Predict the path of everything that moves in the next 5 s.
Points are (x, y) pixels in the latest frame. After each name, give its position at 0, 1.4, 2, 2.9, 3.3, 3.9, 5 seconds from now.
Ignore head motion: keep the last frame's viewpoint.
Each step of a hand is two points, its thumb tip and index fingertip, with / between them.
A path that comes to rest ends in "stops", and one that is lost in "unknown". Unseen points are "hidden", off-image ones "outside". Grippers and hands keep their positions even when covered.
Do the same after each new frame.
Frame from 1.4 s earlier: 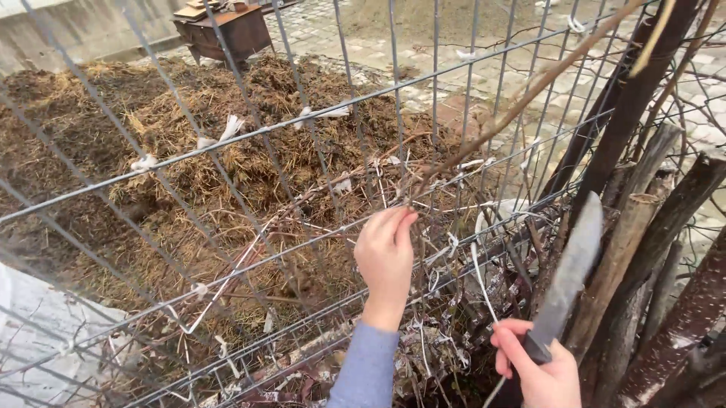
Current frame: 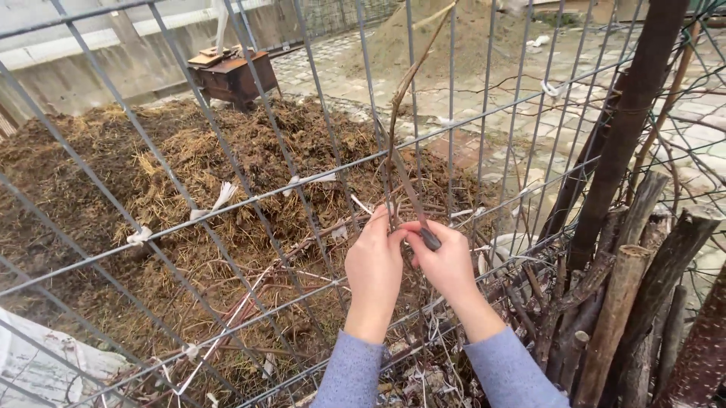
large knife with black handle: (416, 209) (417, 213) (429, 237) (429, 249) (418, 256) (409, 240) (405, 248)
long white string: (397, 230) (390, 253) (408, 292) (405, 272) (407, 273) (403, 275) (401, 267)
thin brown vine branch: (395, 113) (368, 167) (354, 186) (342, 181) stops
left hand: (404, 231)/(390, 213) (396, 262)/(392, 275) (417, 312)/(416, 318) (403, 273)/(405, 267) (403, 263)/(407, 261) (400, 289)/(414, 293) (395, 275)/(403, 276)
right hand: (407, 237)/(403, 228) (395, 247)/(402, 242) (405, 272)/(407, 272) (411, 283)/(410, 280) (418, 283)/(420, 277) (405, 276)/(406, 270) (410, 278)/(410, 275)

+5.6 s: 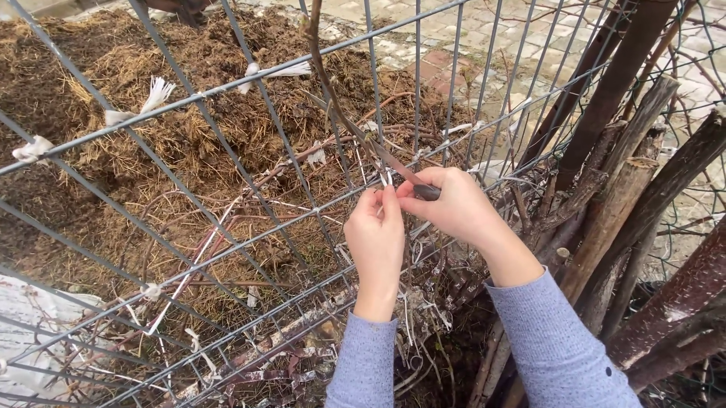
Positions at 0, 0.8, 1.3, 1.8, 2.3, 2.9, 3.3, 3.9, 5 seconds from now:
large knife with black handle: (399, 168) (397, 153) (448, 163) (446, 162) (433, 154) (456, 132) (461, 124) (480, 175) (417, 163)
long white string: (389, 182) (390, 180) (386, 186) (386, 185) (385, 182) (389, 179) (389, 170) (409, 183) (394, 191)
left hand: (388, 190)/(402, 202) (384, 187)/(387, 205) (378, 190)/(394, 200) (384, 194)/(395, 193) (385, 190)/(389, 183) (374, 194)/(378, 192) (372, 193)/(372, 190) (391, 201)/(402, 198) (395, 203)/(389, 186)
right hand: (401, 201)/(402, 197) (401, 199)/(401, 196) (397, 198)/(395, 180) (394, 186)/(402, 172) (392, 188)/(395, 178) (409, 151)/(411, 150) (410, 140)/(414, 136) (425, 194)/(426, 193) (409, 181)/(406, 183)

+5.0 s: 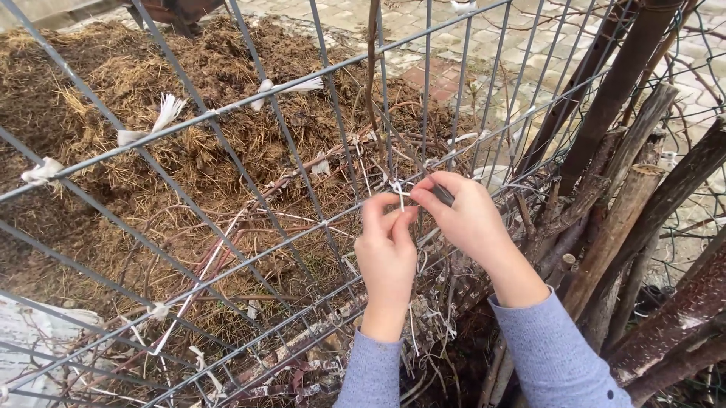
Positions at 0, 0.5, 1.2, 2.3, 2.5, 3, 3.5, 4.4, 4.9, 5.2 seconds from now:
large knife with black handle: (424, 173) (417, 177) (421, 163) (415, 175) (419, 176) (410, 171) (463, 154) hidden hidden hidden
long white string: (402, 202) (403, 202) (400, 195) (397, 189) (397, 187) (397, 190) (412, 187) (557, 270) (511, 312) (474, 293)
left hand: (403, 214)/(397, 197) (399, 201)/(411, 205) (398, 201)/(406, 206) (400, 200)/(395, 189) (401, 201)/(396, 190) (400, 201)/(397, 190) (398, 200)/(401, 193) stops
right hand: (417, 192)/(413, 193) (413, 214)/(410, 207) (411, 200)/(404, 197) (401, 192)/(403, 192) (405, 192)/(406, 188) (403, 192)/(402, 187) (422, 182)/(419, 182) unknown

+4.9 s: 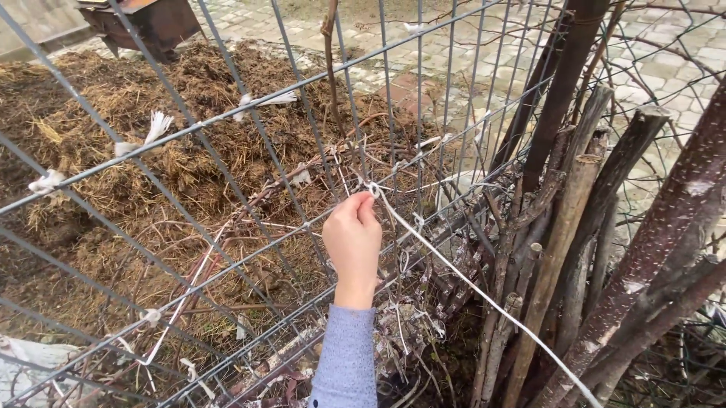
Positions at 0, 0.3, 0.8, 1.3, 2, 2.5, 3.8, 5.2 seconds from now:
large knife with black handle: hidden hidden (458, 200) (385, 169) (428, 143) (403, 251) (421, 235) (399, 219)
long white string: (482, 295) (449, 281) (372, 275) (434, 231) (440, 210) (396, 281) (394, 291) (384, 302)
left hand: (369, 200)/(371, 197) (369, 202)/(373, 197) (368, 203)/(370, 197) (367, 203)/(372, 200) (360, 211)/(359, 213) (371, 201)/(388, 207) (368, 208)/(382, 215) (366, 207)/(381, 215)

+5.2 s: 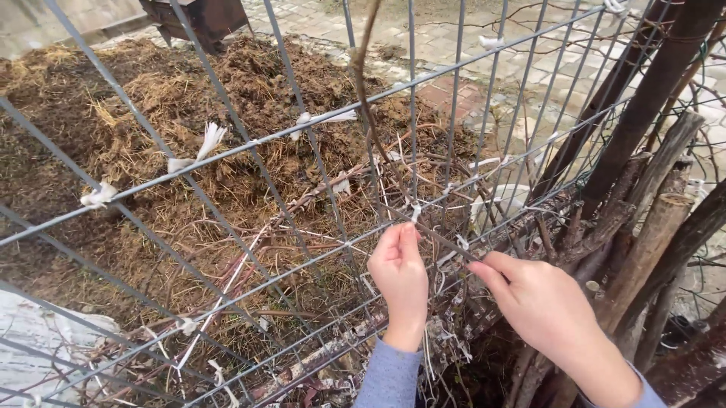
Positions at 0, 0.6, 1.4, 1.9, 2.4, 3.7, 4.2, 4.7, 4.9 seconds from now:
large knife with black handle: (448, 244) (448, 239) (447, 241) (471, 241) (460, 174) (694, 224) (586, 30) outside outside
long white string: (427, 334) (421, 223) (432, 356) (436, 353) (480, 250) (596, 249) (509, 57) (524, 20) (521, 28)
thin brown vine branch: (362, 91) (362, 91) (362, 91) (362, 91) (362, 91) (419, 16) outside outside outside
left hand: (415, 228)/(430, 238) (426, 233)/(440, 245) (420, 232)/(435, 249) (419, 232)/(437, 238) (468, 251)/(479, 269) (402, 124)/(377, 75) (415, 1)/(402, 1) outside outside
right hand: (475, 267)/(489, 286) (464, 258)/(483, 275) (465, 262)/(486, 280) (495, 249)/(511, 267) (491, 215)/(496, 247) (605, 263)/(584, 275) (522, 66)/(506, 73) (536, 37)/(519, 25) (532, 50)/(514, 35)

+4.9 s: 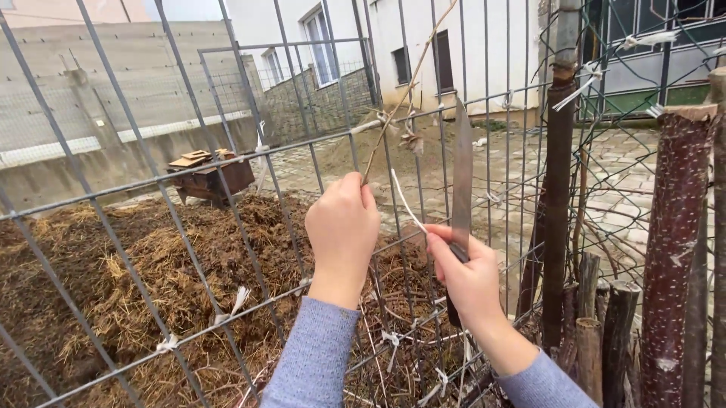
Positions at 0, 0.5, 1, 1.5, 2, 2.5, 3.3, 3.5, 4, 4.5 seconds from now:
large knife with black handle: (461, 215) (489, 218) (422, 112) (366, 86) (365, 75) (366, 77) (369, 70) (371, 70) (370, 88) (372, 89)
long white string: (423, 229) (440, 228) (386, 129) (434, 238) (433, 239) (440, 239) (439, 252) (450, 248) (451, 243) (441, 254)
thin brown vine branch: (371, 162) (349, 160) (359, 98) (354, 96) (353, 108) (354, 111) (365, 88) (365, 93) (367, 110) (363, 110)
left hand: (366, 191)/(362, 182) (347, 191)/(349, 196) (358, 128)/(352, 134) (344, 120)/(342, 121) (356, 120)/(327, 90) (355, 120)/(326, 92) (351, 125)/(352, 126) (355, 134)/(360, 142) (378, 146)/(390, 149) (371, 131)/(375, 128)
right hand: (431, 240)/(421, 232) (450, 239)/(441, 228) (398, 143)/(392, 132) (360, 120)/(356, 123) (352, 108)/(360, 117) (349, 109)/(360, 117) (358, 107)/(372, 118) (356, 110)/(370, 118) (373, 127)/(374, 131) (369, 130)/(368, 129)

